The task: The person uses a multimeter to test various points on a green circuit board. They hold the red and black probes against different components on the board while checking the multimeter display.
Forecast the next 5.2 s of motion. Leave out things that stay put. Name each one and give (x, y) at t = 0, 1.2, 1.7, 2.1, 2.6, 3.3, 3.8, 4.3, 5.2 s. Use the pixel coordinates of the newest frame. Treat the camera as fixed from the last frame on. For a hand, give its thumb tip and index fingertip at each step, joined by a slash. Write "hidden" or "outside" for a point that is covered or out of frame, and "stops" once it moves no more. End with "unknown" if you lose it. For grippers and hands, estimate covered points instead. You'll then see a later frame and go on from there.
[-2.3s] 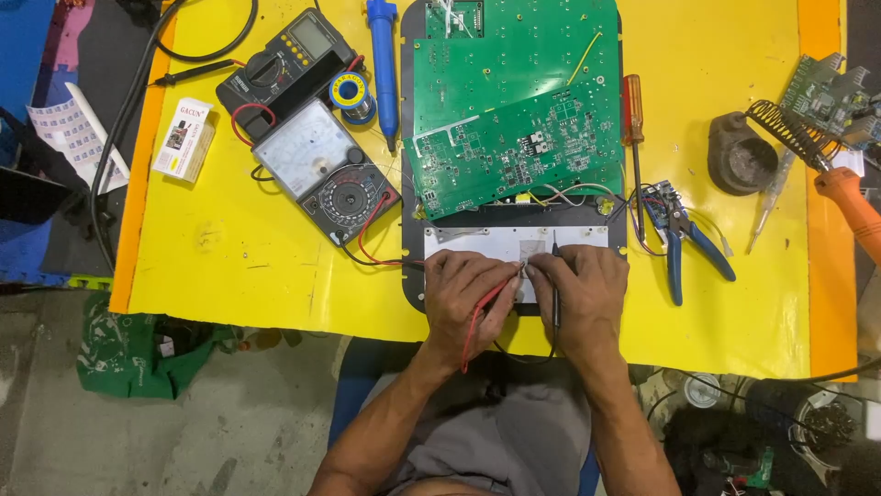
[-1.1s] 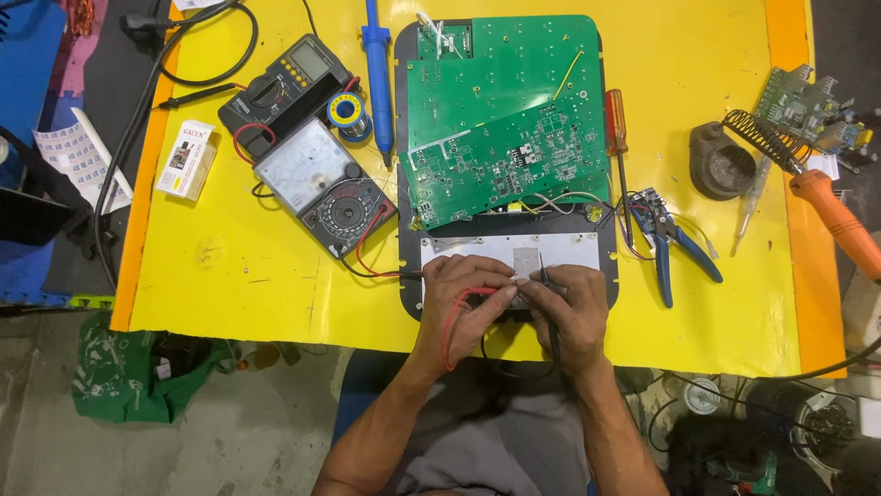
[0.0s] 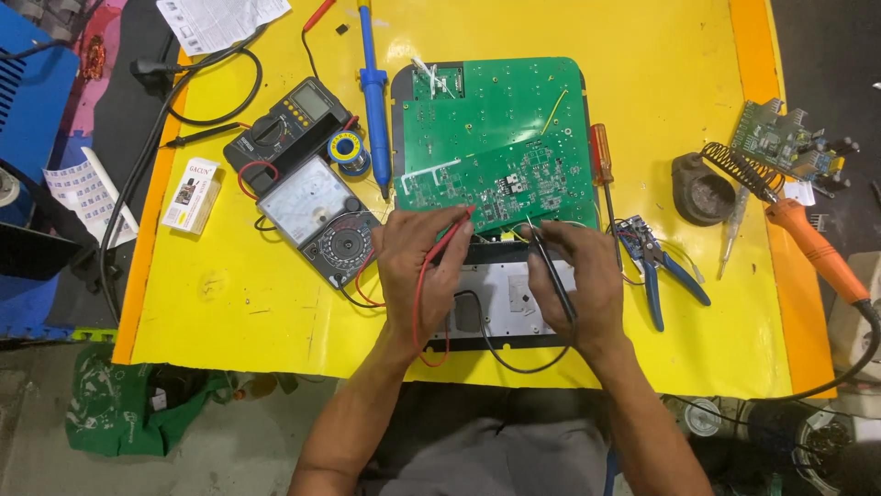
red multimeter probe: (450, 233) (447, 203) (448, 203) (449, 202) (448, 203) (450, 201) (440, 199) stops
black multimeter probe: (551, 269) (519, 220) (519, 221) (519, 221) (518, 221) (518, 222) (520, 213) (512, 209) (511, 208)
left hand: (474, 227)/(467, 207) (466, 196)/(467, 184) (466, 198)/(468, 183) (464, 197)/(467, 185) (466, 197)/(468, 183) (466, 197)/(467, 184) (457, 193)/(456, 177) (458, 186)/(458, 168) (460, 187)/(460, 169)
right hand: (532, 257)/(541, 232) (493, 203)/(494, 191) (492, 205)/(492, 189) (492, 206)/(493, 191) (492, 207)/(492, 193) (492, 209)/(493, 193) (498, 205)/(499, 187) (489, 194)/(496, 184) (489, 198)/(496, 186)

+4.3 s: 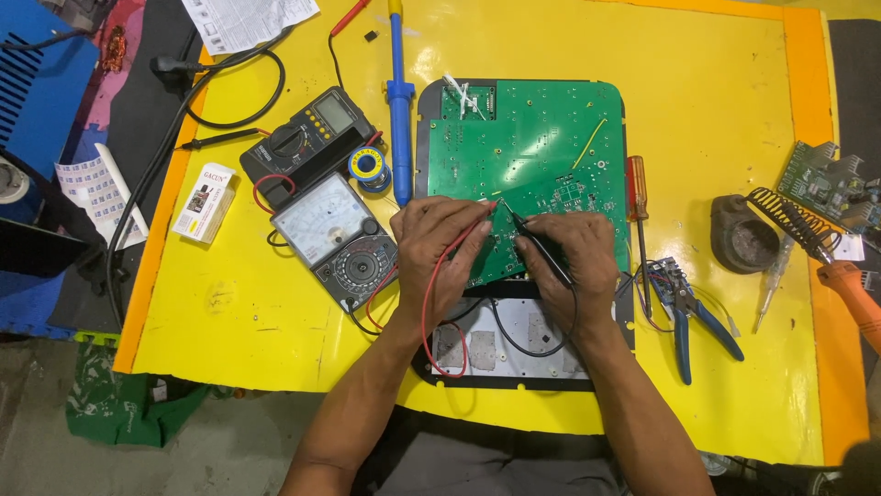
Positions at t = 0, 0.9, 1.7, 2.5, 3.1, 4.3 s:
left hand: (487, 224)/(489, 206) (489, 226)/(491, 207) (501, 234)/(508, 215) (494, 233)/(498, 214) stops
right hand: (519, 235)/(529, 226) (519, 239)/(528, 228) (530, 246)/(536, 235) (526, 251)/(528, 237) stops

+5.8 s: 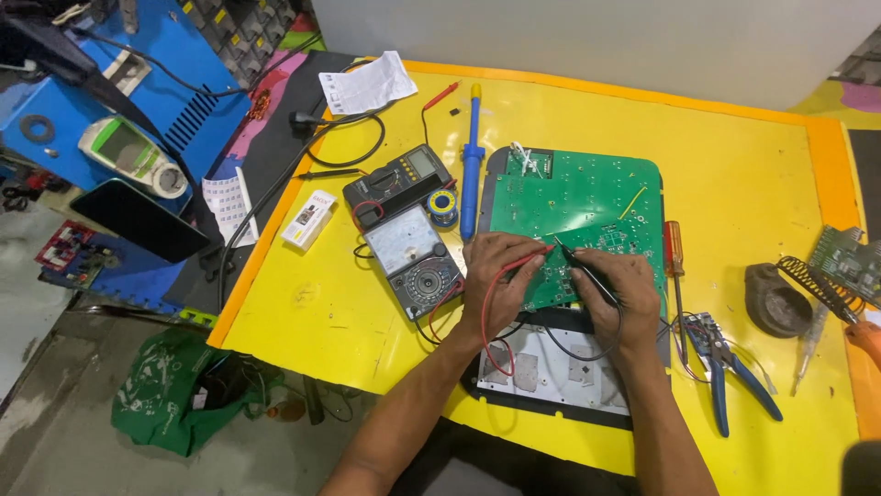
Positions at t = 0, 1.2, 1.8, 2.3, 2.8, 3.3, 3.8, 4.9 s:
black multimeter probe: (591, 276) (605, 285) (603, 287) (604, 288) (614, 294) (618, 297) (613, 305) (615, 304)
right hand: (573, 270)/(577, 256) (587, 271)/(591, 261) (584, 275)/(585, 265) (584, 276)/(585, 267) (594, 279)/(596, 273) (594, 280)/(595, 273) (590, 289)/(591, 286) (589, 288)/(591, 286)

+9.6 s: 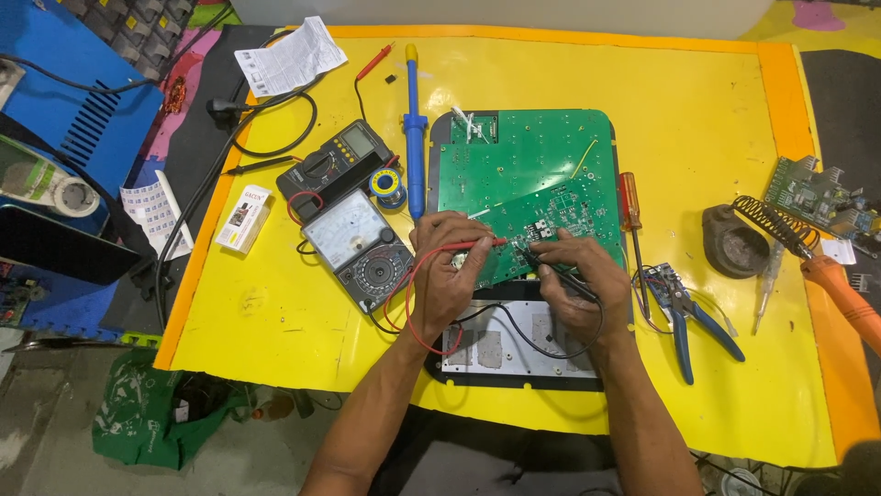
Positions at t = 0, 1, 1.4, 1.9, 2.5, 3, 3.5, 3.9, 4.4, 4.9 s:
red multimeter probe: (472, 244) (473, 244) (474, 244) (474, 243) (475, 243) (473, 246) (474, 247) (476, 247) (475, 247) (442, 232)
black multimeter probe: (564, 276) (565, 276) (566, 276) (563, 276) (563, 275) (562, 273) (560, 273) (560, 272) (560, 276) (614, 262)
left hand: (489, 240)/(493, 239) (488, 241)/(493, 240) (490, 240)/(494, 237) (489, 240)/(494, 238) (490, 240)/(494, 238) (489, 242)/(494, 242) (492, 244)/(495, 242) (492, 242)/(495, 242) (491, 243)/(495, 241) (455, 226)/(460, 220)
right hand: (539, 262)/(538, 260) (539, 261)/(539, 261) (539, 260)/(539, 261) (539, 262)/(538, 262) (538, 262)/(538, 261) (538, 259)/(539, 254) (533, 258)/(535, 254) (534, 259)/(535, 254) (534, 260)/(535, 256) (599, 225)/(617, 203)

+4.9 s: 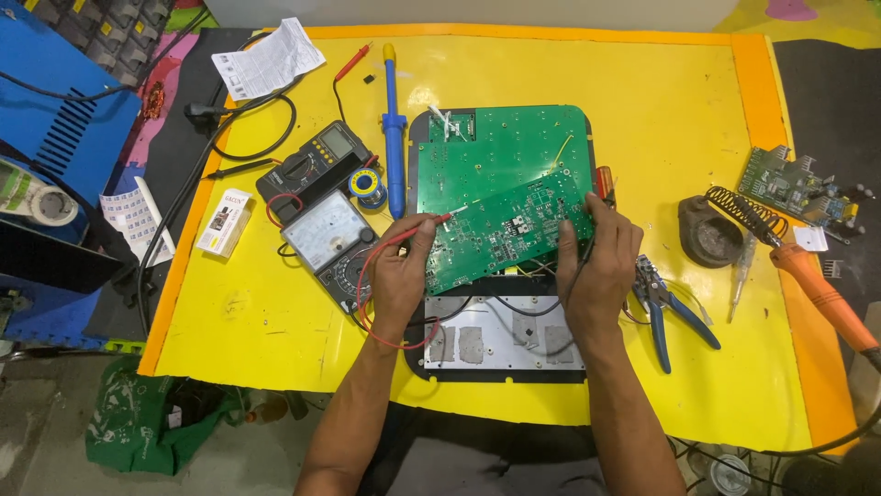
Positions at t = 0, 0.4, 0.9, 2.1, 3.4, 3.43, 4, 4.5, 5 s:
red multimeter probe: (417, 230) (429, 214) (431, 184) (466, 237) stops
black multimeter probe: (586, 255) (603, 246) (609, 248) (590, 249) (551, 275) (550, 275) (550, 275) (542, 276) (538, 274)
narrow green circuit board: (504, 230) (515, 228) stops
left hand: (429, 224)/(435, 218) (438, 209)/(449, 200) (444, 177)/(452, 171) (484, 234)/(487, 233) (485, 230)/(487, 233) (485, 230)/(487, 233) (483, 229)/(486, 233) (484, 230)/(486, 232) (484, 227)/(487, 224)
right hand: (571, 219)/(588, 197) (574, 231)/(604, 194) (575, 232)/(614, 193) (564, 232)/(598, 197) (529, 258)/(529, 249) (529, 258)/(529, 248) (528, 257)/(528, 249) (524, 260)/(522, 248) (517, 260)/(520, 250)

